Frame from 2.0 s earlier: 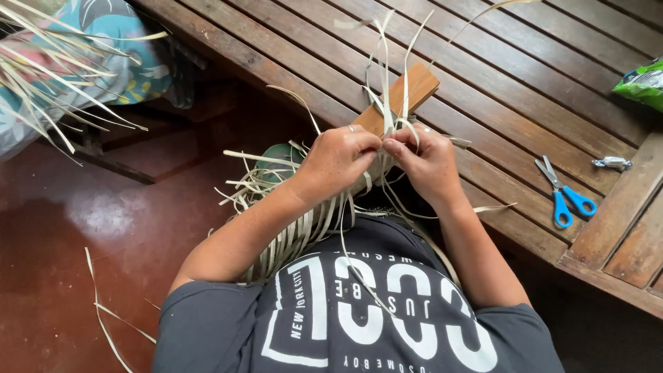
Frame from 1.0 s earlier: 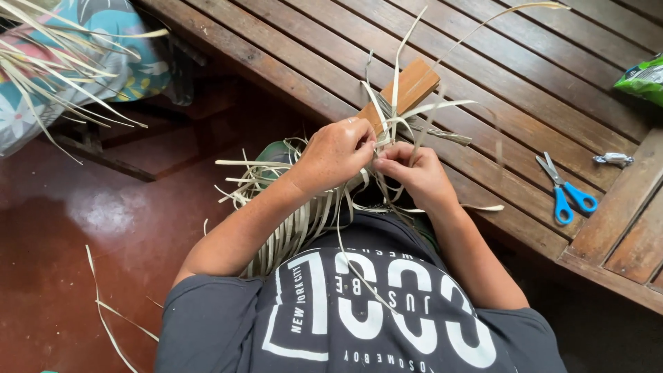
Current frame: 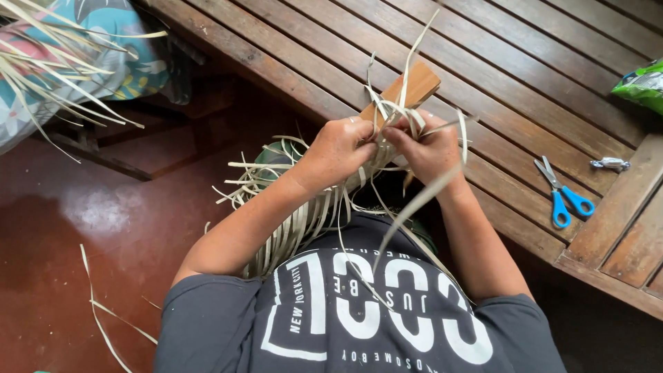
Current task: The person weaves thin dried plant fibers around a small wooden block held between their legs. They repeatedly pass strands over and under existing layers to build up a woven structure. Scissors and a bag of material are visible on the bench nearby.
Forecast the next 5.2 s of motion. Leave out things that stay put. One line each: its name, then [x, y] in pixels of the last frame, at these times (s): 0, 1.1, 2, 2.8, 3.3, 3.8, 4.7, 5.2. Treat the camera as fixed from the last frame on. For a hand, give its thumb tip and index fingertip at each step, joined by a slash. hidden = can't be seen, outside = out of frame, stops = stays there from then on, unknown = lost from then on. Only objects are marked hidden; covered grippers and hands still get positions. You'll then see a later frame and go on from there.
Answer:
woven dried fiber piece: [325, 203] [323, 208] [322, 202] [324, 202] [328, 201] [329, 202] [328, 198] [326, 190]
left hand: [376, 146]/[365, 146] [378, 155]/[377, 153] [384, 148]/[376, 149] [389, 145]/[379, 146] [392, 147]/[383, 147] [394, 150]/[392, 144] [391, 145]/[381, 148] [365, 126]/[361, 132]
right hand: [380, 130]/[389, 130] [392, 146]/[393, 146] [392, 134]/[404, 133] [378, 165]/[383, 162] [391, 136]/[412, 121] [391, 126]/[401, 119] [390, 135]/[398, 132] [479, 267]/[452, 256]

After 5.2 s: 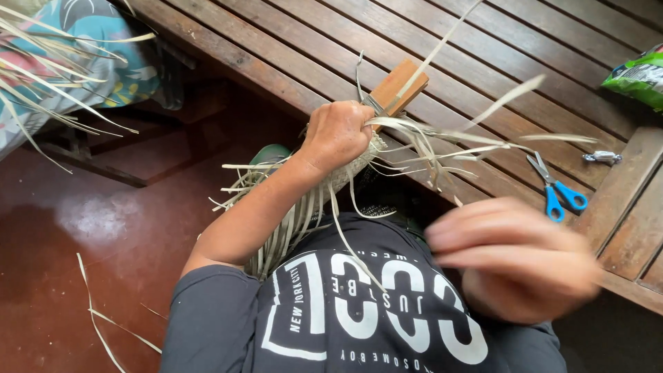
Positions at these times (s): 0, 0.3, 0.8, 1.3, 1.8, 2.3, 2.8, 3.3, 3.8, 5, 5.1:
long wooden block: [394, 91] [395, 92] [379, 107] [376, 110] [376, 111] [390, 99] [408, 85] [389, 97] [387, 97] stops
left hand: [359, 127]/[355, 133] [373, 119]/[377, 113] [340, 96]/[352, 92] [323, 147]/[320, 154] [301, 152]/[332, 148] [382, 134]/[373, 129] [408, 90]/[395, 113] [365, 126]/[362, 127] [370, 136]/[360, 143] [368, 138]/[346, 137] [368, 141]/[354, 141]
right hand: [470, 269]/[444, 258] [366, 164]/[381, 148] [391, 138]/[379, 137] [374, 143]/[375, 147] [369, 142]/[372, 144] [366, 142]/[365, 145] [365, 146]/[364, 145] [365, 146]/[369, 139] [370, 137]/[371, 136] stops

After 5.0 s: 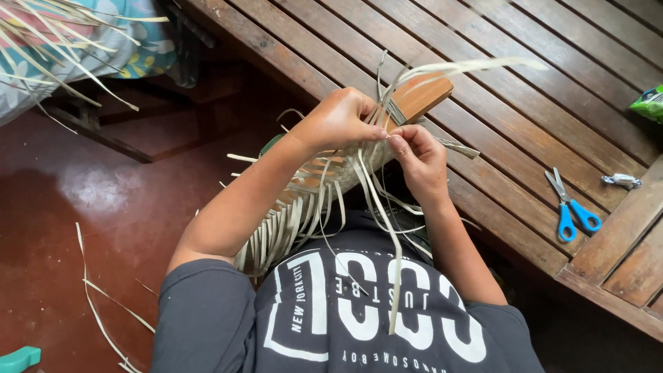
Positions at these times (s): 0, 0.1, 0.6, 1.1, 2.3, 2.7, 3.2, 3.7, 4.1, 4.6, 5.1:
woven dried fiber piece: [323, 186] [323, 187] [320, 187] [318, 190] [312, 189] [312, 192] [309, 202] [306, 212] [306, 211] stops
long wooden block: [409, 102] [409, 102] [406, 103] [407, 100] [397, 99] stops
left hand: [388, 139]/[365, 135] [388, 141]/[374, 140] [384, 140]/[383, 140] [386, 137]/[382, 138] [349, 134]/[349, 137] [360, 144]/[351, 144] [358, 150]/[352, 150] [345, 144]/[344, 152] [341, 143]/[343, 152] [358, 133]/[336, 149] [351, 139]/[348, 150]
right hand: [392, 136]/[390, 134] [390, 136]/[389, 137] [392, 144]/[393, 144] [400, 123]/[392, 129] [384, 139]/[383, 137] [386, 137]/[406, 127] [370, 145]/[371, 143] [366, 140]/[366, 140] [363, 141]/[362, 141] [367, 142]/[366, 147] [369, 145]/[367, 149]

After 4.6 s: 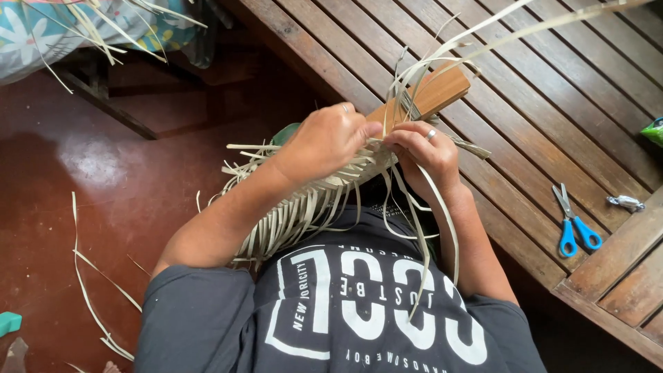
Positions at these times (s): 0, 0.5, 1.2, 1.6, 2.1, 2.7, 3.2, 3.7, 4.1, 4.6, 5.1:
woven dried fiber piece: [321, 193] [324, 196] [321, 209] [318, 210] [318, 203] [323, 181] [327, 188] [326, 202] [328, 197] stops
long wooden block: [421, 99] [423, 99] [422, 100] [416, 103] [422, 101] [426, 98] [426, 103] [392, 91] stops
left hand: [382, 127]/[356, 142] [372, 133]/[368, 144] [371, 148]/[371, 124] [370, 146]/[370, 145] [378, 144]/[373, 144] [374, 126]/[374, 129] [383, 141]/[385, 137] [396, 144]/[397, 141] [385, 136]/[389, 130] [394, 149]/[397, 141] [392, 146]/[399, 140]
right hand: [388, 137]/[387, 142] [390, 140]/[389, 144] [382, 142]/[380, 144] [380, 150]/[380, 147] [394, 136]/[385, 139] [331, 216]/[337, 212] [383, 190]/[377, 177] [387, 193]/[383, 189] [492, 189]/[484, 193] [407, 119]/[410, 117] [394, 137]/[395, 125]

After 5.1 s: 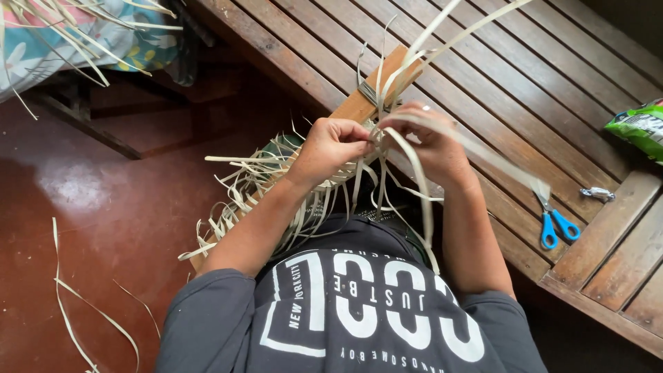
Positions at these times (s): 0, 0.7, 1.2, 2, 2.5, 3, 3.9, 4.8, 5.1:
woven dried fiber piece: [316, 199] [313, 199] [288, 181] [316, 200] [313, 189] [314, 190] [314, 194] [315, 191] [315, 188]
left hand: [375, 147]/[381, 141] [372, 142]/[372, 141] [371, 146]/[374, 147] [376, 146]/[381, 144] [374, 141]/[367, 147] [374, 136]/[370, 148] [376, 133]/[361, 137] [375, 130]/[371, 135] [374, 135]/[367, 138]
right hand: [376, 138]/[377, 126] [381, 153]/[384, 151] [396, 136]/[391, 140] [383, 118]/[391, 117] [397, 148]/[396, 147] [373, 153]/[377, 166] [395, 137]/[407, 114] [388, 152]/[397, 145] [373, 154]/[368, 165]

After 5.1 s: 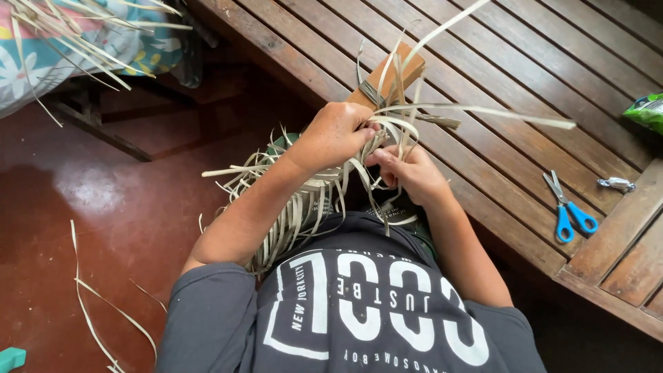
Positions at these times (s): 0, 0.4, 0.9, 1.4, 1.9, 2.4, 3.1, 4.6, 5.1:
woven dried fiber piece: [318, 189] [317, 194] [315, 189] [317, 185] [314, 186] [313, 191] [314, 180] [307, 174] [306, 174]
long wooden block: [380, 86] [380, 86] [382, 81] [384, 80] [380, 78] [366, 93] [383, 80] [381, 97] [380, 92]
left hand: [376, 134]/[369, 137] [380, 135]/[368, 137] [375, 123]/[357, 130] [373, 121]/[372, 124] [373, 119]/[369, 120] [362, 142]/[361, 135] [377, 120]/[369, 125] [395, 69]/[395, 67] [329, 42]/outside
right hand: [376, 153]/[371, 164] [382, 151]/[384, 145] [396, 124]/[410, 105] [375, 114]/[377, 111] [366, 114]/[377, 107] [369, 78]/[372, 82] [394, 133]/[400, 120] [380, 168]/[372, 179] [420, 140]/[437, 116]

